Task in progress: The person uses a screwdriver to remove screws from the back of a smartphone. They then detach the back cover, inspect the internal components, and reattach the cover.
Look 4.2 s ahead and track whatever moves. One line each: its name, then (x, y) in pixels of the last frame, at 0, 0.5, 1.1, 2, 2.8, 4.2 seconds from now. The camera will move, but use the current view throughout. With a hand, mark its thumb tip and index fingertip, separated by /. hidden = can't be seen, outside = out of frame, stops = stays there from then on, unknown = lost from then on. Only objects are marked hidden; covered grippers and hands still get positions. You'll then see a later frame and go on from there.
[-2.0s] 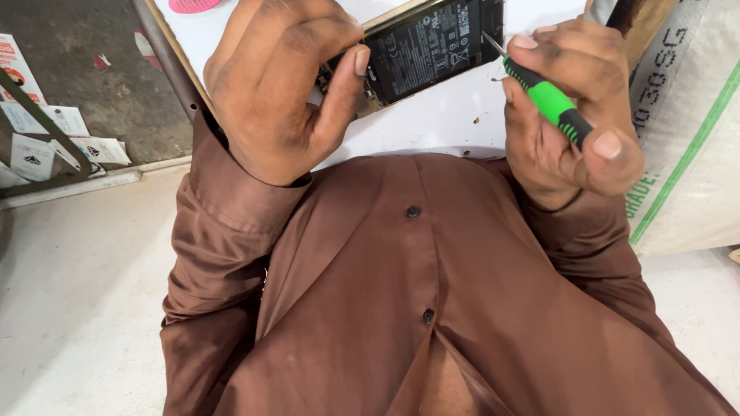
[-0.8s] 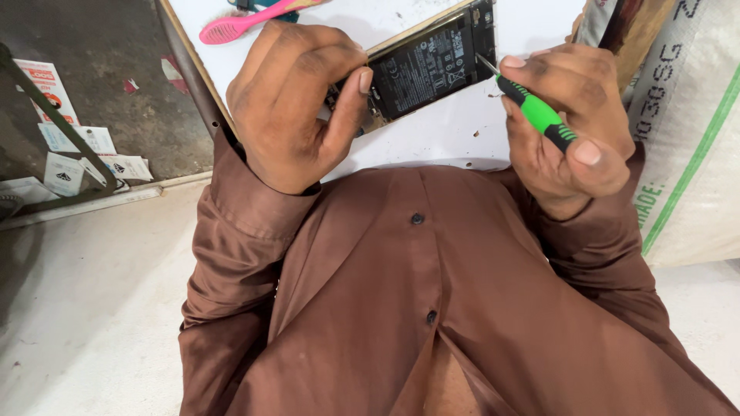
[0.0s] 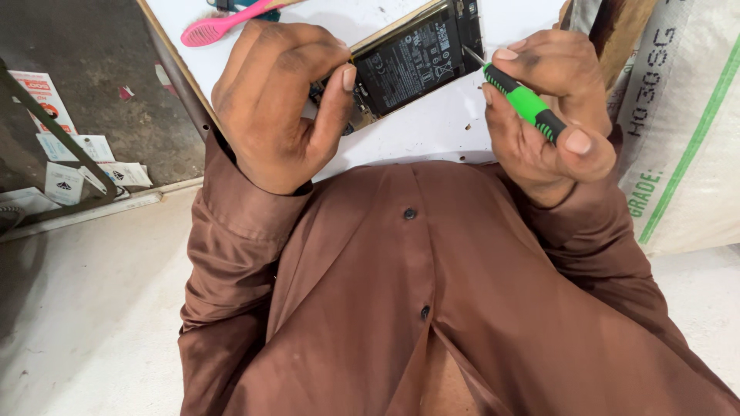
green and black screwdriver: (523, 101) outside outside outside outside hidden
opened smartphone with exposed battery: (397, 64) outside outside outside outside outside
left hand: (344, 61)/(339, 55) outside outside outside outside unknown
right hand: (484, 83)/(577, 122) outside (454, 1)/outside outside outside unknown

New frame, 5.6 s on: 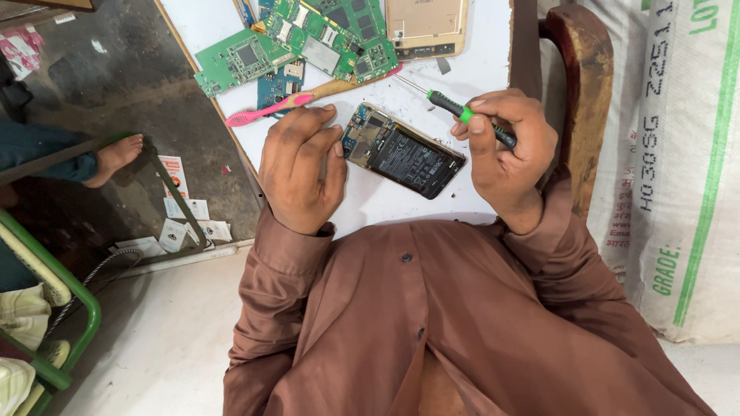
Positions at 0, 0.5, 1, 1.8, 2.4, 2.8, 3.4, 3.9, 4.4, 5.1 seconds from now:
green and black screwdriver: (459, 111) (461, 127) (454, 135) (451, 131) (485, 119) (546, 105) (542, 140) (550, 47) (514, 0) (513, 6)
pile of green and blue circuit boards: (301, 44) (301, 44) (301, 44) (301, 44) (301, 44) (301, 44) (301, 44) (301, 44) (301, 44) (304, 9)
left hand: (335, 141)/(334, 130) (338, 145)/(327, 128) (350, 155)/(339, 139) (361, 151)/(362, 124) (370, 144)/(369, 118) (364, 147)/(357, 123) (310, 150)/(293, 136) (341, 140)/(329, 123) (357, 117)/(345, 84) (340, 69)/(357, 47)
right hand: (474, 117)/(480, 106) (474, 128)/(487, 124) (470, 133)/(484, 131) (467, 130)/(478, 125) (503, 135)/(503, 112) (556, 138)/(568, 91) (548, 160)/(528, 140) (503, 42)/(511, 20) outside outside

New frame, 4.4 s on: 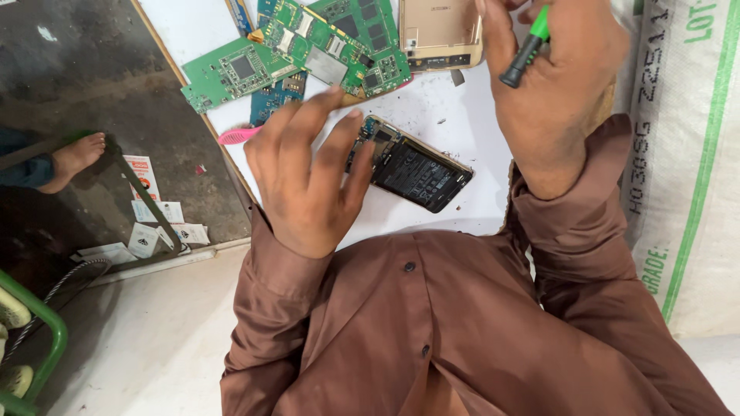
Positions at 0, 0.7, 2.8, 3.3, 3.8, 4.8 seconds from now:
green and black screwdriver: (539, 29) (536, 33) hidden outside (601, 98) (625, 138)
gold phone back cover: (441, 25) (441, 25) hidden (505, 17) (473, 78) (508, 104)
pink toothbrush: (249, 134) (249, 134) (249, 134) (249, 134) (249, 134) (214, 140)
pile of green and blue circuit boards: (303, 55) (304, 47) (234, 127) (317, 44) (305, 66) (310, 49)
left hand: (364, 143)/(354, 113) (346, 93)/(365, 72) (345, 108)/(374, 89) (350, 67)/(366, 31) (339, 104)/(347, 76) (298, 84)/(339, 40)

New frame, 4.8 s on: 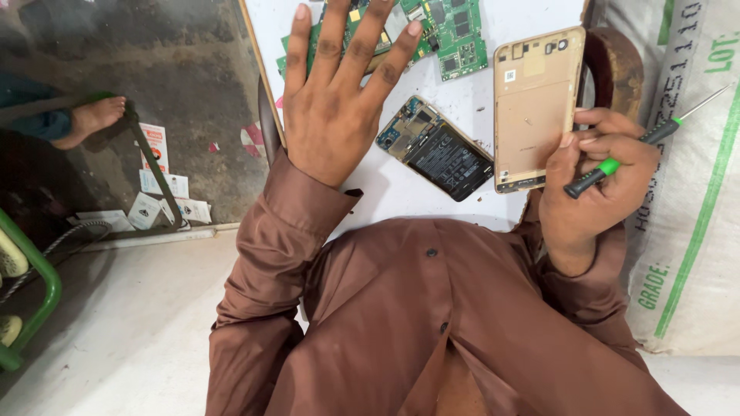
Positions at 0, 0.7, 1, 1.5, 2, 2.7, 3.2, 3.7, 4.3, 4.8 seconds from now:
green and black screwdriver: (636, 147) (652, 152) (621, 157) (582, 179) (538, 168) (579, 100) (621, 119) (546, 148) (546, 153) (529, 155)
gold phone back cover: (536, 110) (549, 108) (503, 120) (458, 133) (458, 133) (384, 124) (393, 125) (447, 149) (447, 149) (444, 134)
pink toothbrush: (281, 102) (346, 57) (388, 28) stops
pile of green and blue circuit boards: (382, 35) (409, 7) (356, 24) stops
left hand: (361, 65)/(409, 30) (404, 52)/(418, 2) (430, 166)/(423, 113) (440, 171)/(438, 135) (449, 174)/(444, 144) (375, 160)/(365, 127) (382, 161)/(372, 128) (429, 193)/(425, 150) (475, 208)/(419, 101) (481, 186)/(400, 89)
right hand: (568, 134)/(596, 144) (583, 133)/(613, 141) (547, 151)/(581, 154) (496, 156)/(520, 161) (470, 156)/(484, 169) (521, 97)/(533, 111) (549, 102)/(566, 113) (491, 163)/(508, 138) (498, 165)/(499, 148) (501, 196)/(504, 165)

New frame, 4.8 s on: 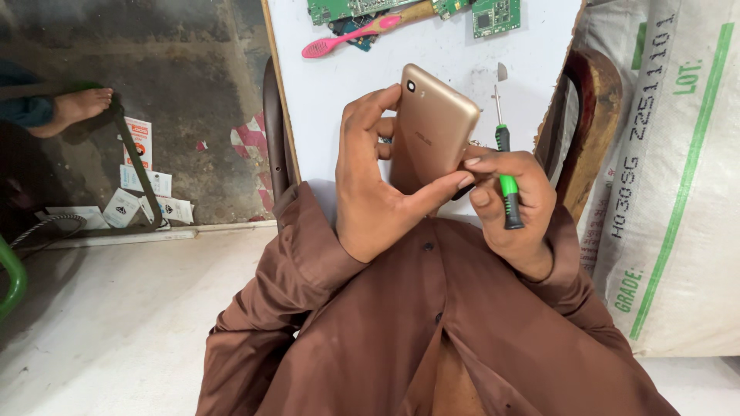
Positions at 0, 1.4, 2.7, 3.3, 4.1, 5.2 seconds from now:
green and black screwdriver: (504, 156) (515, 139) (555, 142) (527, 142) (488, 135) (496, 121)
gold phone back cover: (430, 133) (471, 159) (468, 155) (448, 144) (437, 108) (436, 92)
left hand: (461, 180)/(392, 88) (466, 219)/(438, 159) (436, 200)/(426, 171) (437, 199)/(430, 149) (442, 166)/(432, 143) (429, 127)/(418, 118)
right hand: (479, 192)/(482, 165) (480, 163)/(495, 147) (501, 165)/(530, 152) (482, 166)/(494, 142) (442, 171)/(454, 114) (436, 155)/(459, 99)

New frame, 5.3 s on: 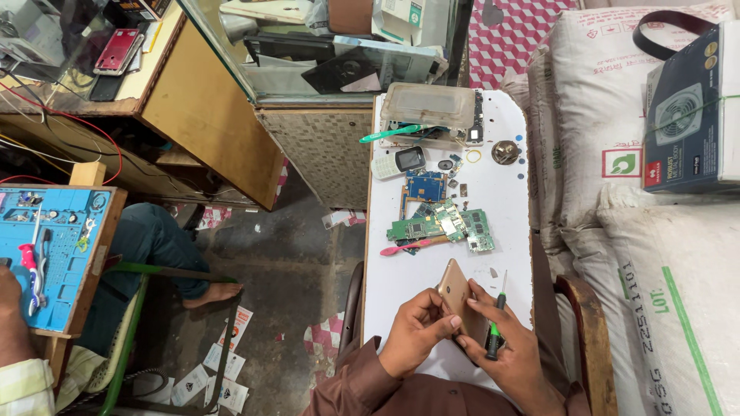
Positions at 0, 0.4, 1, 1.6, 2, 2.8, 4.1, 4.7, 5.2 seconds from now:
green and black screwdriver: (498, 318) (498, 318) (532, 325) (563, 337) (561, 338) (571, 349) (509, 352) (523, 351) (531, 351)
opened smartphone with exposed battery: (451, 307) (451, 307) (451, 307) (451, 307) (458, 306) (459, 308) (441, 318) (456, 337) (455, 336)
gold phone back cover: (458, 297) (456, 297) (493, 297) (532, 312) (534, 321) (539, 322) (465, 335) (483, 336) (488, 337)
left hand: (455, 319)/(448, 314) (458, 318)/(458, 302) (454, 328)/(451, 318) (424, 335)/(428, 291) (424, 335)/(450, 284) (429, 334)/(449, 291) (433, 347)/(448, 288) (441, 356)/(453, 295) (436, 361)/(454, 310)
right hand: (460, 339)/(470, 301) (460, 335)/(472, 298) (494, 333)/(509, 302) (538, 354)/(546, 326) (546, 358)/(547, 330) (564, 352)/(548, 329) (465, 370)/(480, 338) (482, 372)/(496, 335) (488, 371)/(503, 338)

